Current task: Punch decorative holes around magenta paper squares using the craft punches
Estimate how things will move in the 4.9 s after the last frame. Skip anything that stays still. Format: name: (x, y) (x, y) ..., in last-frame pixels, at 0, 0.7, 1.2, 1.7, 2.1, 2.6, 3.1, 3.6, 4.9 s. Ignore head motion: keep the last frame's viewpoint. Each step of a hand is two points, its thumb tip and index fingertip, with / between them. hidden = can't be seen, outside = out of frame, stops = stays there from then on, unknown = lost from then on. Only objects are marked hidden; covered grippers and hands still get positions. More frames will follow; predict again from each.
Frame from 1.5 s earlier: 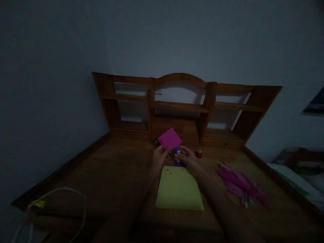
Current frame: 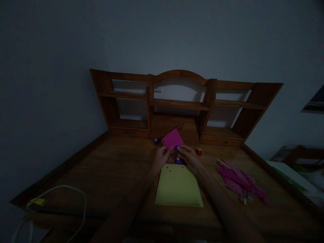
right hand: (178, 150)/(178, 149) (178, 151)/(178, 152) (178, 149)/(179, 153) (177, 149)/(179, 154) (177, 149)/(180, 154) (177, 149)/(176, 152) (177, 150)/(178, 153) (177, 149)/(179, 154) (177, 148)/(178, 156)

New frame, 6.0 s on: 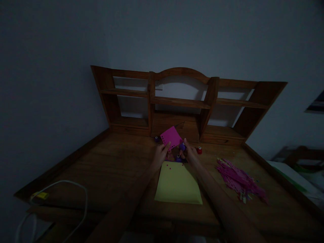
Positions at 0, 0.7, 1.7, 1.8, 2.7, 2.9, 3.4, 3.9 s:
purple craft punch: (183, 146) (181, 145) (175, 149) stops
right hand: (186, 141)/(181, 152) (179, 146)/(178, 143) (173, 153)/(174, 147) (172, 153)/(174, 148) (179, 147)/(177, 148) stops

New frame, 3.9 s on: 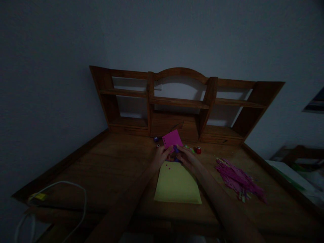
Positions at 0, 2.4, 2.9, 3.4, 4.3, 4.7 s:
magenta paper square: (173, 140) (171, 141) (166, 138) (163, 137) (159, 136) (159, 137)
left hand: (173, 147)/(174, 152) (173, 147)/(174, 149) (167, 142)/(168, 149) (165, 141)/(167, 149) (160, 139)/(164, 147) (160, 139)/(163, 147)
right hand: (178, 148)/(176, 148) (176, 148)/(180, 154) (174, 149)/(173, 152) (184, 141)/(181, 145) (179, 149)/(179, 144) (180, 150)/(178, 144)

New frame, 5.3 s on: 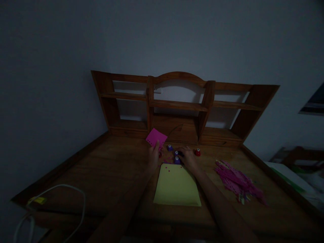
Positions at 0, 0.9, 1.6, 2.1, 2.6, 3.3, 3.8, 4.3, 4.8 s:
magenta paper square: (156, 138) hidden (164, 136) (141, 137) (150, 134) (155, 136) (167, 140) (170, 141) (170, 143)
red craft punch: (158, 149) (158, 149) (158, 149) (158, 149) (158, 148) (172, 145) (180, 151) stops
right hand: (179, 155)/(176, 151) (180, 151)/(177, 150) (182, 150)/(179, 150) (167, 148)/(163, 146) (160, 149)/(156, 149) (171, 146)/(172, 143) (180, 153)/(179, 151) (178, 155)/(178, 150) (177, 156)/(179, 149)

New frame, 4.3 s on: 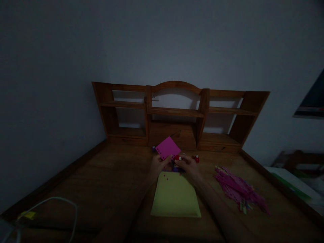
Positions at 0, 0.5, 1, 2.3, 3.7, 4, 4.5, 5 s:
magenta paper square: (168, 148) (168, 150) (168, 151) (168, 152) (170, 154) stops

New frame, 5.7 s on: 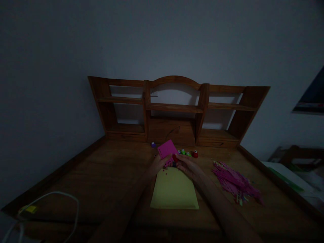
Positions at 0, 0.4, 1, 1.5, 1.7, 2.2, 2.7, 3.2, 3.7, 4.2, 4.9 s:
left hand: (172, 154)/(171, 156) (172, 155)/(171, 156) (172, 156)/(172, 157) (173, 156)/(172, 158) (172, 156)/(172, 157) (171, 153)/(173, 163) (170, 153)/(174, 165) (171, 153)/(173, 163) stops
right hand: (177, 156)/(175, 156) (177, 157)/(175, 157) (176, 157)/(175, 157) (175, 157)/(174, 159) (175, 157)/(175, 159) (177, 155)/(178, 160) (180, 152)/(181, 158) (180, 152)/(179, 155) (178, 154)/(177, 154) (178, 154)/(176, 154) (177, 155)/(176, 159)

